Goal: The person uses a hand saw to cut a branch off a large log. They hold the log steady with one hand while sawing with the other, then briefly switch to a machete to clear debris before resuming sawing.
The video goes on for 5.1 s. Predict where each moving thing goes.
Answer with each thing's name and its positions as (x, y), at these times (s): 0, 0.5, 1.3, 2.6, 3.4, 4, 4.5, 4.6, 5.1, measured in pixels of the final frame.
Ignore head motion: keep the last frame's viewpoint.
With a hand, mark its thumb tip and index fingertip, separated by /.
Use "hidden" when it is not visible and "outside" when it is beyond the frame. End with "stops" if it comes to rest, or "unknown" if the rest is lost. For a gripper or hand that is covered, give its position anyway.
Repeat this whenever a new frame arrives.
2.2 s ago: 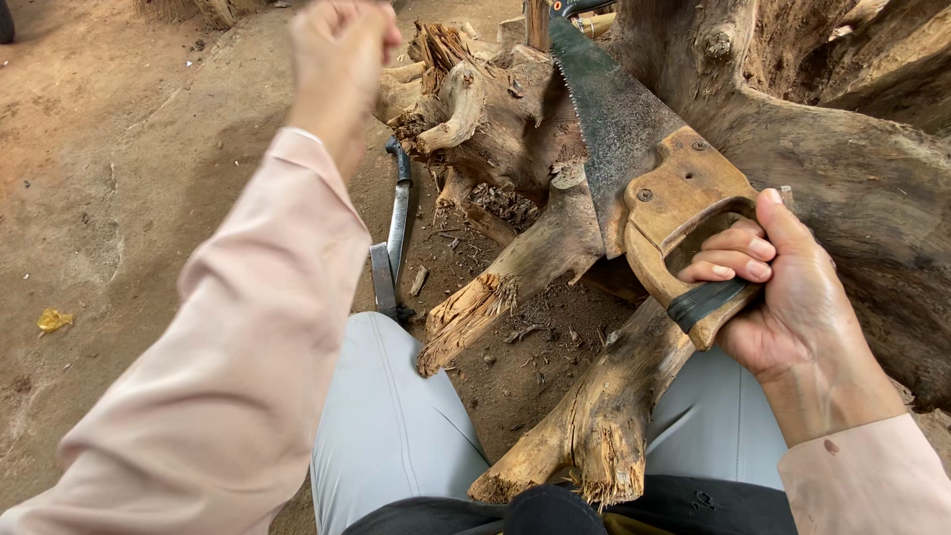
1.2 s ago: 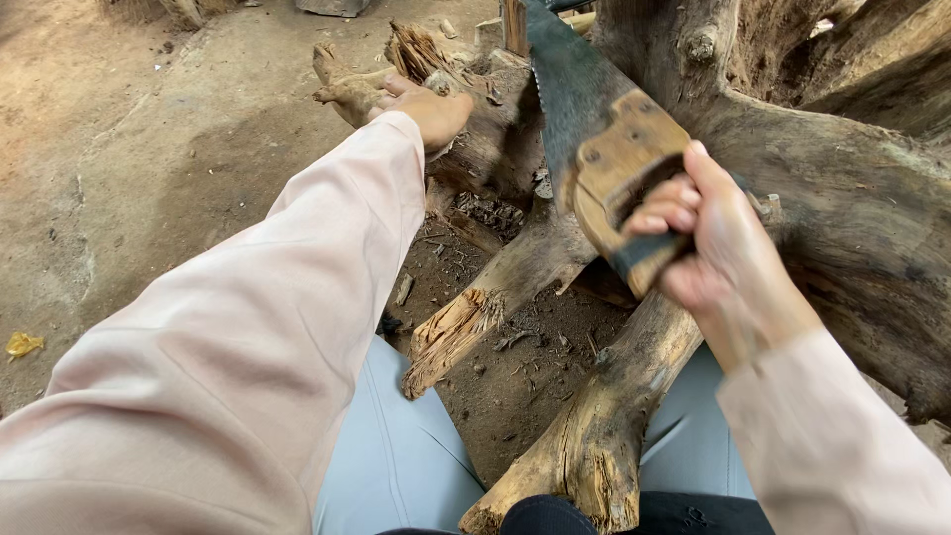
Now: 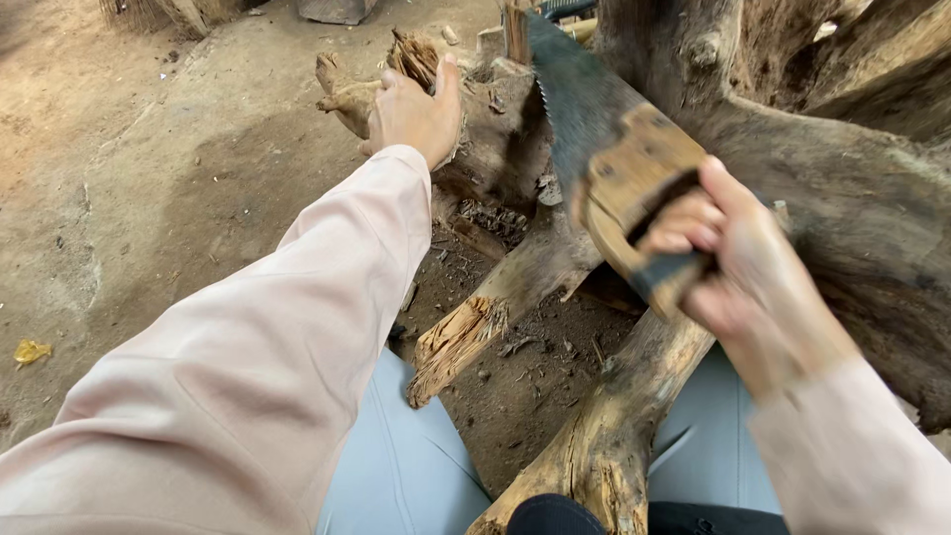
hand saw with wooden handle: (617, 141) (602, 115) (669, 186) (598, 98) (621, 155) (650, 182) (616, 154) (651, 197) (631, 184)
left hand: (445, 60)/(390, 84) (441, 62)/(400, 91) (441, 64)/(401, 91) (438, 59)/(403, 90) (439, 57)/(405, 88) (438, 51)/(402, 89) (437, 56)/(409, 97) (438, 57)/(413, 101) (437, 54)/(403, 91)
right hand: (710, 170)/(710, 201) (699, 134)/(695, 162) (788, 212)/(791, 251) (690, 103)/(699, 134) (729, 183)/(737, 218) (767, 221)/(751, 243) (717, 192)/(717, 216) (763, 232)/(754, 262) (722, 230)/(720, 257)

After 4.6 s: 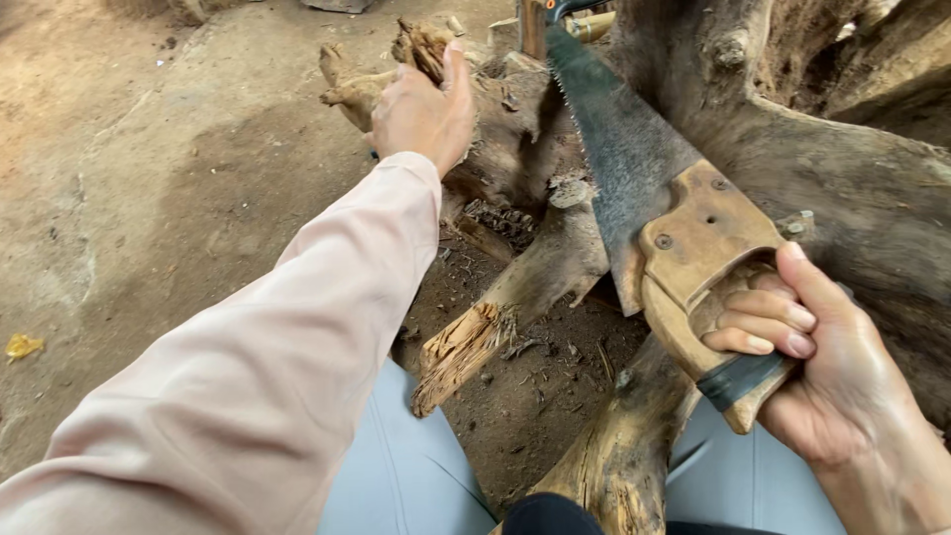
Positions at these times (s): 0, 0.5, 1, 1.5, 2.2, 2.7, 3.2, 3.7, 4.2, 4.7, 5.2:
hand saw with wooden handle: (672, 201) (652, 187) (643, 163) (628, 142) (675, 204) (666, 188) (647, 161) (622, 124) (613, 107) stops
left hand: (450, 48)/(422, 94) (450, 45)/(412, 83) (451, 43)/(410, 79) (448, 42)/(411, 81) (450, 41)/(413, 83) (451, 46)/(414, 86) (455, 43)/(413, 76) (453, 40)/(421, 85) (454, 40)/(417, 80) stops
right hand: (791, 240)/(781, 271) (747, 237)/(746, 266) (739, 214)/(738, 249) (727, 181)/(721, 205) (802, 242)/(774, 249) (779, 226)/(792, 274) (753, 207)/(760, 236) (716, 151)/(723, 183) (705, 130)/(695, 145) (693, 122)/(678, 134) (695, 122)/(699, 151)

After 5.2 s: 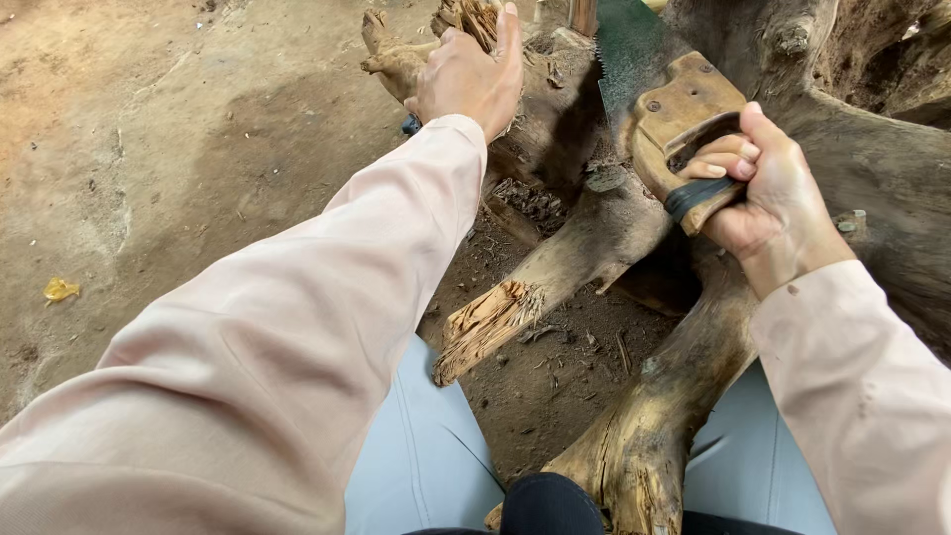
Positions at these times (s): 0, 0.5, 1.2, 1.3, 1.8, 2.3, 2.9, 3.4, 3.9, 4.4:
hand saw with wooden handle: (663, 86) (664, 90) (672, 92) (696, 142) (684, 112) (672, 75) (675, 107) (652, 97) (665, 78) (666, 81)
right hand: (747, 111)/(748, 141) (754, 123)/(752, 155) (771, 129)/(758, 150) (816, 193)/(826, 238) (790, 151)/(782, 172) (760, 93)/(774, 128) (772, 155)/(756, 173) (748, 134)/(722, 142) (741, 103)/(731, 118) (751, 103)/(762, 133)

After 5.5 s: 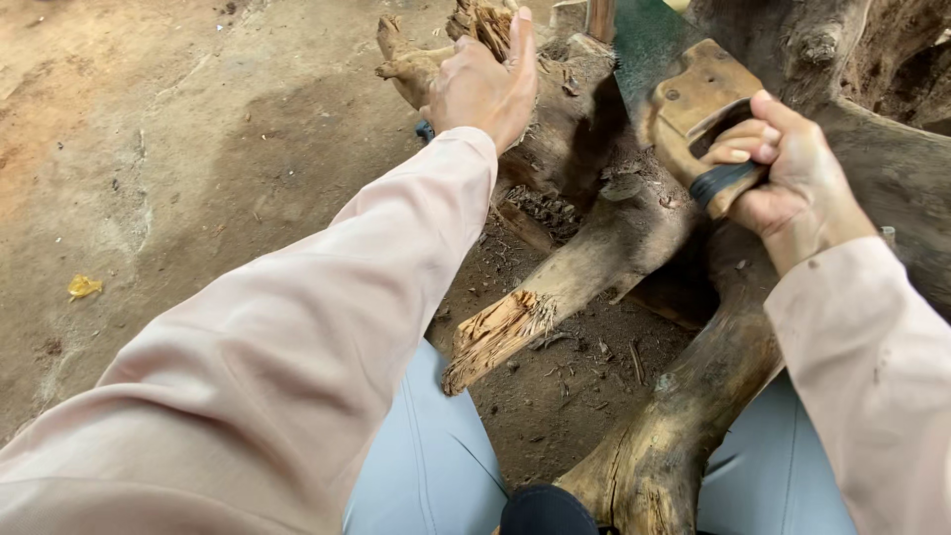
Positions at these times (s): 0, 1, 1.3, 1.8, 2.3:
hand saw with wooden handle: (681, 71) (714, 146) (693, 110) (686, 96) (850, 238)
left hand: (516, 14)/(473, 62) (519, 20)/(475, 66) (516, 18)/(472, 64) (521, 5)/(484, 66) (359, 64)/(367, 81)
right hand: (760, 95)/(774, 123) (805, 190)/(810, 213) (783, 169)/(781, 183) (766, 126)/(781, 159) outside

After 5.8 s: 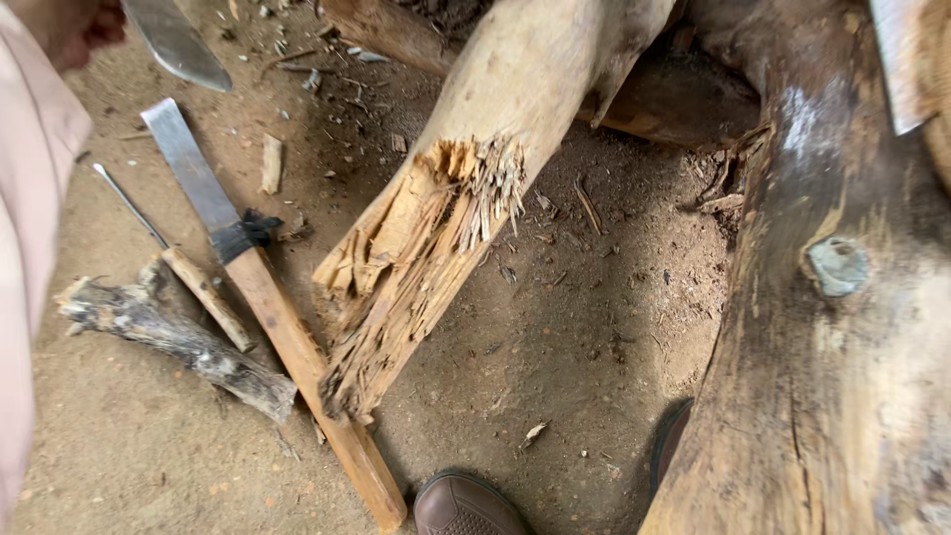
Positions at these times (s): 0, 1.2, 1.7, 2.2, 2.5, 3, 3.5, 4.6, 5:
machete with black handle: (175, 42) hidden hidden hidden hidden hidden outside outside outside

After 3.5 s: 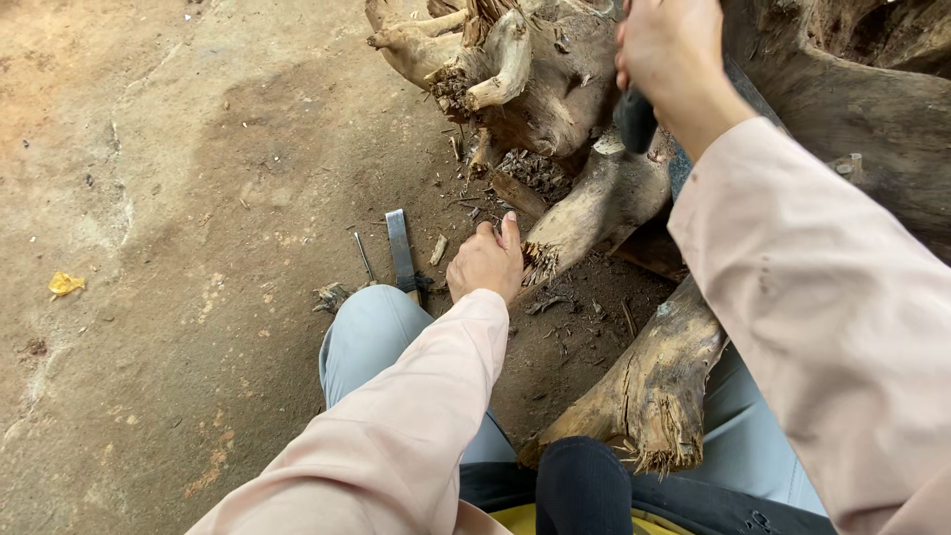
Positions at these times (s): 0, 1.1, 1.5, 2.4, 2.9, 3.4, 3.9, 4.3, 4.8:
machete with black handle: (636, 111) (662, 113) (619, 14) (651, 13) (619, 16) outside (692, 45) (624, 8) (726, 17)
right hand: outside/(627, 20) outside/(640, 26) (619, 14)/(611, 66) outside/(623, 9) (611, 2)/(610, 44) outside/(685, 12) outside (631, 9)/(622, 62) outside/(666, 25)

